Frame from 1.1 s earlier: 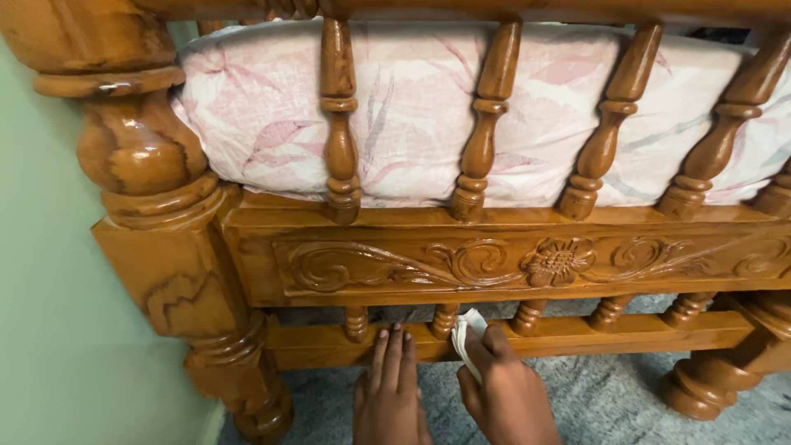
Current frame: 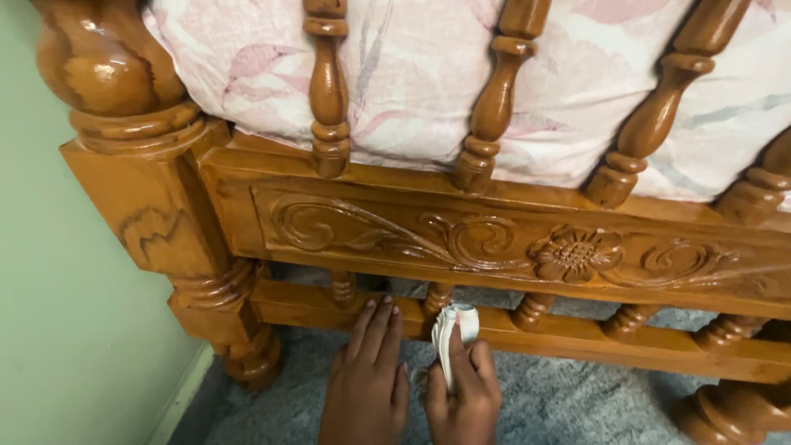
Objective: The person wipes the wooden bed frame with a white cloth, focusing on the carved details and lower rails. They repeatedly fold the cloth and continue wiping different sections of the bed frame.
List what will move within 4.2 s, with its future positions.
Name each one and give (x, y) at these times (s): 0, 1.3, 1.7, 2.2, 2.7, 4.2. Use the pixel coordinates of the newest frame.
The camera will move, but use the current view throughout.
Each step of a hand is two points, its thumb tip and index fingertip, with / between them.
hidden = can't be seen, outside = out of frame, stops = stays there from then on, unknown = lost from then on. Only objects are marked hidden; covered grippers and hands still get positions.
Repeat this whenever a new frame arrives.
white cloth: (452, 336) (483, 333) (500, 339) (601, 332) (582, 329) (533, 354)
left hand: (400, 369)/(394, 310) (407, 378)/(393, 306) (410, 380)/(392, 307) (415, 381)/(396, 306) (416, 375)/(397, 304) (419, 374)/(402, 302)
right hand: (443, 370)/(455, 321) (467, 361)/(493, 320) (494, 362)/(510, 333) (599, 357)/(612, 328) (556, 358)/(599, 315) (493, 373)/(544, 334)

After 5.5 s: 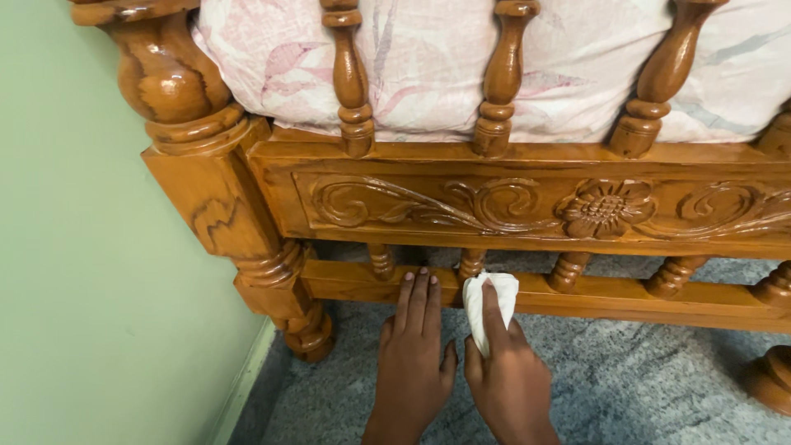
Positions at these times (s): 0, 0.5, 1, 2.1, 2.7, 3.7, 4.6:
white cloth: (489, 307) (485, 311) (480, 318) (424, 331) (390, 269) (325, 114) (290, 149)
left hand: (447, 344)/(430, 280) (446, 345)/(430, 282) (426, 343)/(433, 288) (414, 312)/(434, 327) (395, 270)/(389, 252) (331, 172)/(330, 157) (311, 194)/(299, 163)
right hand: (471, 345)/(491, 277) (463, 351)/(486, 282) (453, 355)/(479, 285) (428, 359)/(481, 290) (432, 317)/(441, 291) outside outside

